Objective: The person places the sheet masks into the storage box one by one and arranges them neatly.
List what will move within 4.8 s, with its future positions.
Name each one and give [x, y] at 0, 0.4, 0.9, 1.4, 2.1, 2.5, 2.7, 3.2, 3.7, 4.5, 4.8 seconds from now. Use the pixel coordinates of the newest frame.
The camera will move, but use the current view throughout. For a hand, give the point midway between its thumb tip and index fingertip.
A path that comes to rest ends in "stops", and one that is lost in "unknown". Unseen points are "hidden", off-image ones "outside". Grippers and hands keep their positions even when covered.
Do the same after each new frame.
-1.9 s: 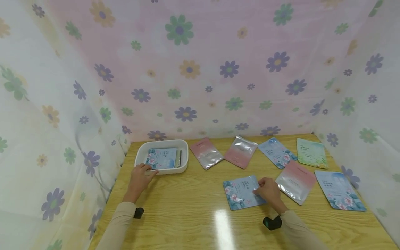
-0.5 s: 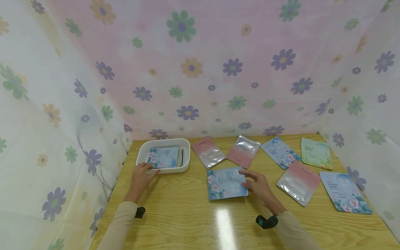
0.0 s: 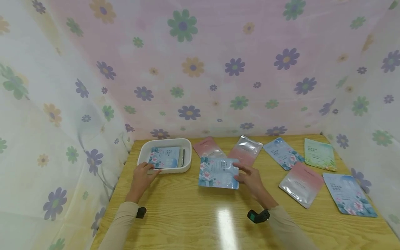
blue floral sheet mask packet: [219, 173] [212, 168] [204, 165] [193, 157] [175, 152] [166, 153] [164, 154] [164, 158] stops
right hand: [239, 170] [232, 166] [223, 161] [211, 154] [191, 147] [181, 148] [179, 149] [179, 154] [179, 156] [190, 154] [199, 151]

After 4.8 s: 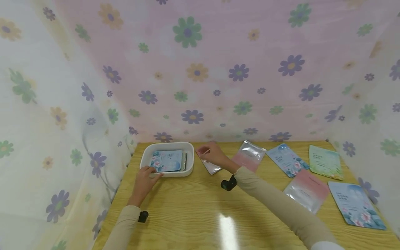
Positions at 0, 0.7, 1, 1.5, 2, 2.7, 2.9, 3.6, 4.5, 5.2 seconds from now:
pink and silver sheet mask packet: [212, 160] [212, 160] [212, 160] [212, 160] [212, 160] [211, 161] [210, 160] [212, 160] [223, 153] [204, 150]
right hand: [202, 155] [223, 163] [226, 167] [225, 169] [225, 168] [227, 165] [228, 164] [231, 160] [239, 152] [225, 148]

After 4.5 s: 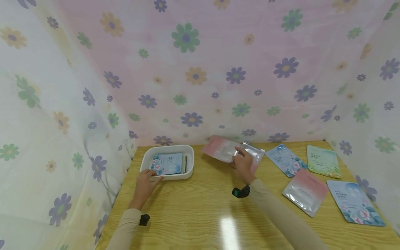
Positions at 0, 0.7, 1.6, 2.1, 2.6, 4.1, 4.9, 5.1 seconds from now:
pink and silver sheet mask packet: [222, 149] [207, 146] [194, 148] [186, 151] [176, 156] [164, 164] stops
right hand: [238, 153] [225, 149] [211, 149] [204, 151] [194, 154] [183, 161] [199, 155] [207, 154]

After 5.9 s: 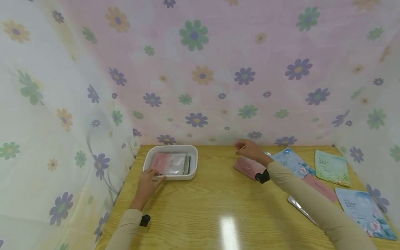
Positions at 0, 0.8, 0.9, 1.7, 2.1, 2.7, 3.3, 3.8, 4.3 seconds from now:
pink and silver sheet mask packet: [252, 165] [253, 162] [252, 162] [245, 167] [240, 173] [235, 176] [234, 180] [234, 184] [230, 177]
right hand: [238, 150] [258, 148] [259, 148] [259, 156] [256, 160] [249, 169] [250, 176] [252, 181] [251, 176]

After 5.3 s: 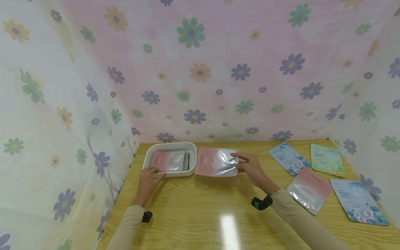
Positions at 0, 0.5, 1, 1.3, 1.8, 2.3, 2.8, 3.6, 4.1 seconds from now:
pink and silver sheet mask packet: [217, 162] [209, 160] [199, 157] [194, 155] [183, 152] [171, 154] [167, 161] stops
right hand: [238, 160] [229, 156] [219, 154] [214, 152] [201, 150] [190, 151] [185, 156] [191, 156] [214, 158]

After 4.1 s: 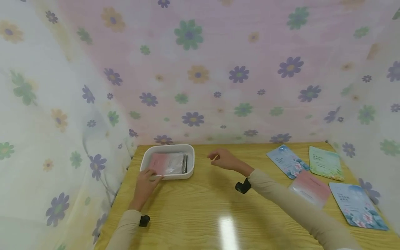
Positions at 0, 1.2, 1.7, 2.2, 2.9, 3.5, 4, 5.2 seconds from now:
pink and silver sheet mask packet: [310, 190] [310, 190] [310, 190] [310, 190] [308, 194] [304, 193] [300, 193] [273, 175]
right hand: [212, 161] [275, 159] [294, 163] [308, 168] [317, 178] [315, 184] [312, 184] [289, 172]

